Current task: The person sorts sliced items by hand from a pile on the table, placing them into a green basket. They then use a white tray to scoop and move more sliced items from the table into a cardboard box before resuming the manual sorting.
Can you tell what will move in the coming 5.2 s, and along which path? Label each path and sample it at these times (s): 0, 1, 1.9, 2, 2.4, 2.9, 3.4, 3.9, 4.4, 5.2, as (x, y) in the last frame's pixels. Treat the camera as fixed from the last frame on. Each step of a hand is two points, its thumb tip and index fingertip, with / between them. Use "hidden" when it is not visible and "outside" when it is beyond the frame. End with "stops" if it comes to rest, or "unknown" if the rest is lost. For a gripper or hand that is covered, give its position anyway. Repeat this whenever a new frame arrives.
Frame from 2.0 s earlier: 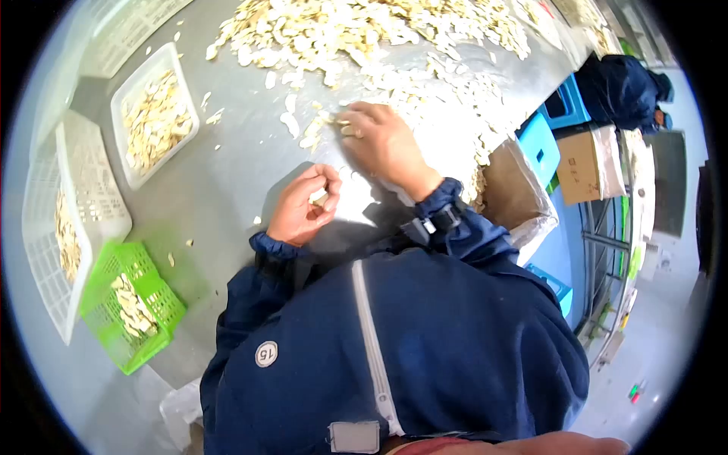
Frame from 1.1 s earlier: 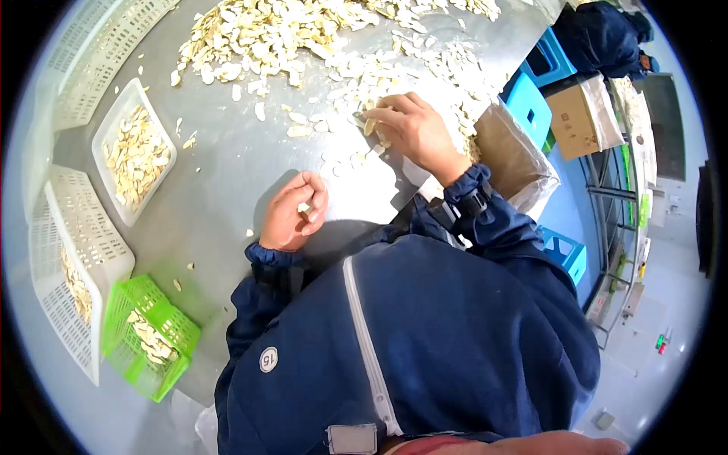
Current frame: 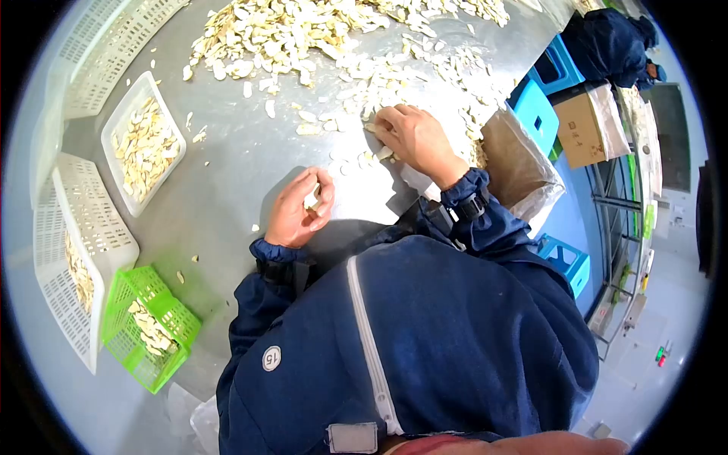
handful of pale slices: (312, 197) (306, 192) (292, 183) (293, 183) (289, 183) (287, 183) (282, 193) (293, 187) stops
long pale slice: hidden (340, 166) (317, 170) (317, 170) (315, 168) (313, 168) (282, 180) (295, 174) (296, 175) hidden
batch of loose pale slices: (384, 105) (385, 112) (385, 112) (385, 112) (385, 112) (385, 112) (385, 112) (381, 89) (351, 112) (415, 108)
left hand: (312, 173)/(324, 184) (299, 168)/(315, 156) (307, 174)/(305, 170) (307, 174)/(306, 169) (303, 173)/(301, 170) (303, 173)/(301, 170) (269, 176)/(274, 171) (278, 166)/(294, 159) (280, 165)/(296, 160) (274, 164)/(296, 153)
right hand: (380, 133)/(383, 125) (344, 158)/(349, 150) (333, 181)/(331, 171) (333, 179)/(332, 171) (336, 170)/(331, 162) (331, 171)/(329, 166) (330, 182)/(321, 163) (388, 96)/(380, 86) (370, 109)/(357, 99) (304, 137)/(291, 117)

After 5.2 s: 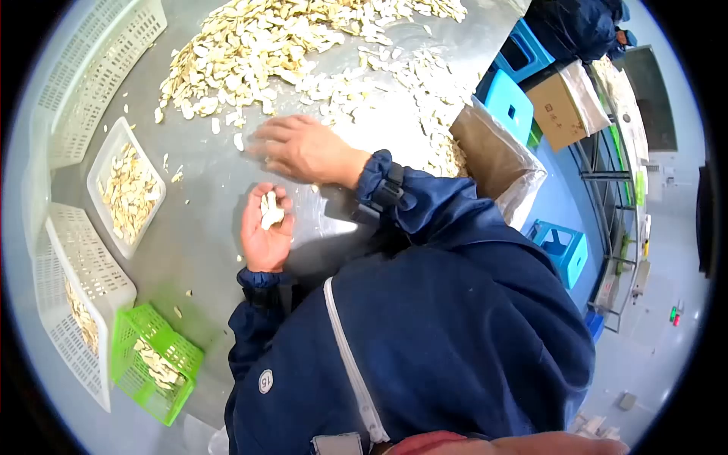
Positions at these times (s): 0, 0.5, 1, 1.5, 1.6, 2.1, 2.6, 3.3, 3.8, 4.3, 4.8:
handful of pale slices: (271, 212) (269, 214) (269, 217) (270, 215) (269, 216) (270, 216) (269, 214) (278, 227) stops
batch of loose pale slices: (370, 123) (402, 115) (429, 85) (441, 74) (439, 76) (424, 69) hidden hidden hidden hidden hidden
batch of loose pale slices: hidden hidden hidden hidden hidden (286, 64) (308, 126) (291, 141) (296, 141) (288, 143) (290, 138)
left hand: (247, 195)/(266, 182) (254, 196)/(265, 193) (255, 196)/(264, 198) (255, 196)/(266, 197) (255, 198)/(266, 198) (253, 196)/(267, 198) (254, 194)/(268, 198) (263, 208)/(275, 211) (266, 207)/(279, 209) (264, 204)/(285, 201) (274, 207)/(285, 206)
right hand: (271, 166)/(256, 149) (406, 131)/(406, 119) (382, 110)/(382, 100) (410, 95)/(405, 82) (377, 80)/(370, 66) (256, 69)/(253, 43) (340, 107)/(331, 87) (317, 166)/(308, 159) (323, 152)/(320, 147) (301, 171)/(297, 166) (301, 166)/(296, 155)

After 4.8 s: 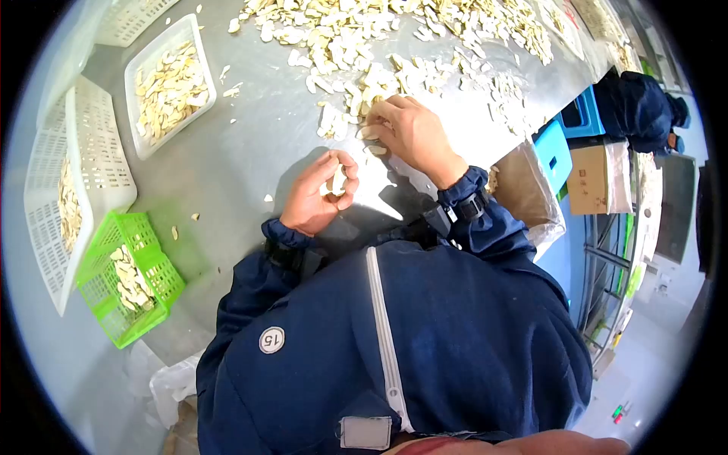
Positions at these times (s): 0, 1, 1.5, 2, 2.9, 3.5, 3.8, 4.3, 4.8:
right hand: (373, 130)/(372, 119) (352, 137)/(339, 120) (375, 137)/(371, 122) (394, 126)/(390, 118) (363, 130)/(355, 114) (367, 115)/(360, 100) (394, 103)/(390, 91) (361, 124)/(355, 114) (370, 119)/(368, 111)

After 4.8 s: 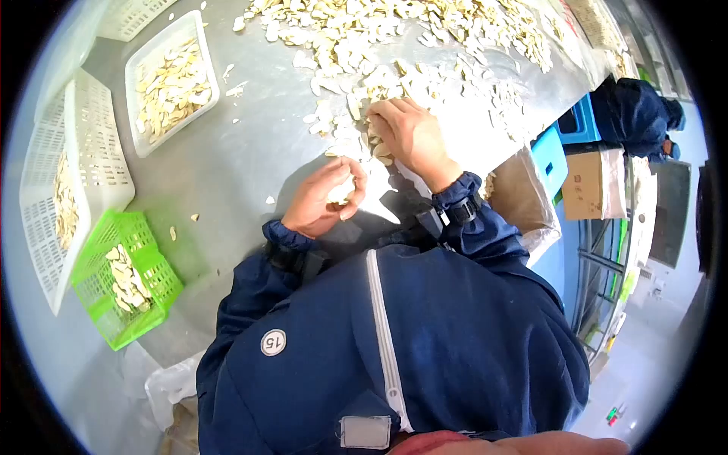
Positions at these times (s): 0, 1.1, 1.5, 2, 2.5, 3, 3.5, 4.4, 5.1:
left hand: (345, 164)/(358, 175) (342, 164)/(358, 173) (334, 155)/(357, 170) (341, 162)/(355, 174) (349, 168)/(361, 183) (351, 169)/(363, 184) (353, 170)/(365, 191) (354, 173)/(367, 176) (351, 170)/(362, 178)
right hand: (375, 124)/(373, 115) (350, 124)/(349, 113) (403, 139)/(401, 130) (386, 135)/(383, 124) (371, 145)/(372, 133) (359, 149)/(353, 133) (363, 148)/(370, 144) (406, 115)/(404, 108) (400, 126)/(400, 120)

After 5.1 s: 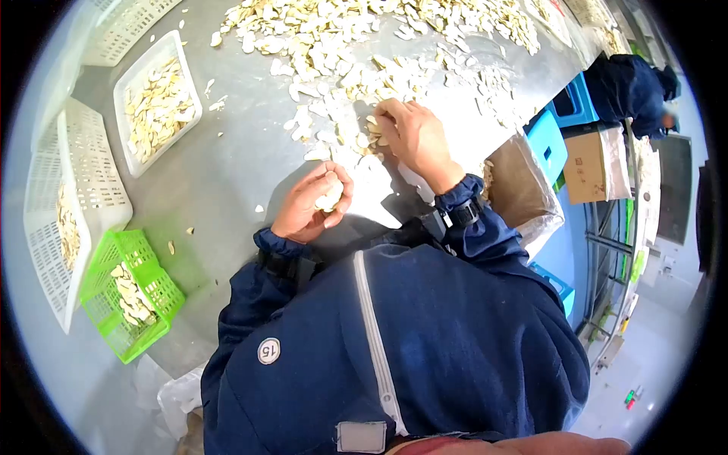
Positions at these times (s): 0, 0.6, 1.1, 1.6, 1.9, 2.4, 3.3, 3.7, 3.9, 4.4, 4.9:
handful of pale slices: (330, 197) (330, 197) (325, 194) (323, 192) (321, 192) (319, 192) (318, 197) (318, 198) (318, 200) (310, 188) (330, 173)
batch of loose pale slices: (357, 114) (356, 110) (363, 116) (365, 116) (367, 114) (369, 115) (350, 105) (331, 111) (355, 112) (375, 105) (389, 93)
left hand: (331, 172)/(344, 180) (334, 172)/(344, 180) (325, 169)/(337, 179) (322, 167)/(333, 176) (319, 167)/(330, 175) (316, 166)/(328, 173) (318, 169)/(333, 185) (317, 168)/(333, 183) (319, 171)/(331, 188) (308, 163)/(318, 164) (334, 148)/(348, 134)
right hand: (380, 124)/(379, 117) (351, 137)/(350, 126) (396, 150)/(389, 139) (374, 151)/(370, 135) (404, 141)/(402, 131) (376, 180)/(376, 170) (363, 155)/(368, 148) (313, 127)/(298, 107) (353, 190)/(341, 171) (399, 159)/(400, 142) (410, 149)/(405, 133)

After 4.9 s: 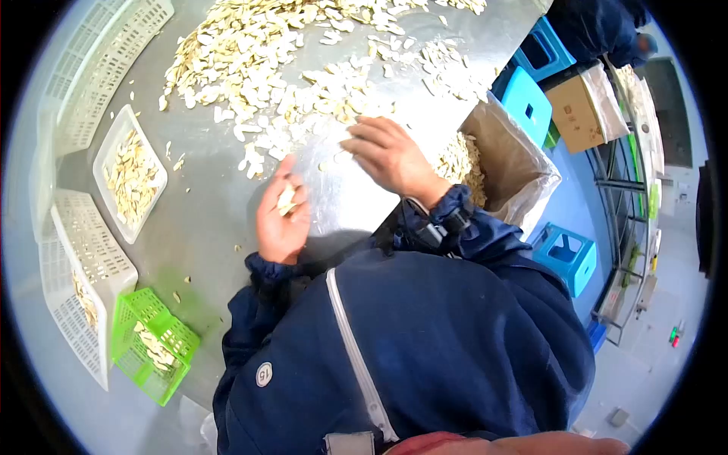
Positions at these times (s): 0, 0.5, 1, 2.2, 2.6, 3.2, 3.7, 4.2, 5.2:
handful of pale slices: (287, 201) (287, 200) (289, 197) (290, 198) (288, 199) (289, 192) (288, 202) (287, 208) (272, 254)
batch of loose pale slices: (321, 108) (304, 107) (296, 110) (307, 116) (308, 113) (303, 108) (302, 111) (328, 124) (329, 127)
left hand: (282, 178)/(295, 159) (280, 180)/(287, 173) (281, 175)/(292, 173) (281, 174)/(294, 176) (280, 175)/(293, 177) (271, 168)/(292, 170) (286, 180)/(294, 178) (289, 187)/(295, 188) (267, 231)/(275, 232)
right hand: (358, 156)/(348, 142) (328, 84)/(331, 67) (320, 92)/(321, 75) (330, 118)/(326, 102) (337, 110)/(334, 98) (300, 147)/(296, 138) (316, 109)/(303, 97) (334, 119)/(326, 107) (328, 148)/(329, 137)

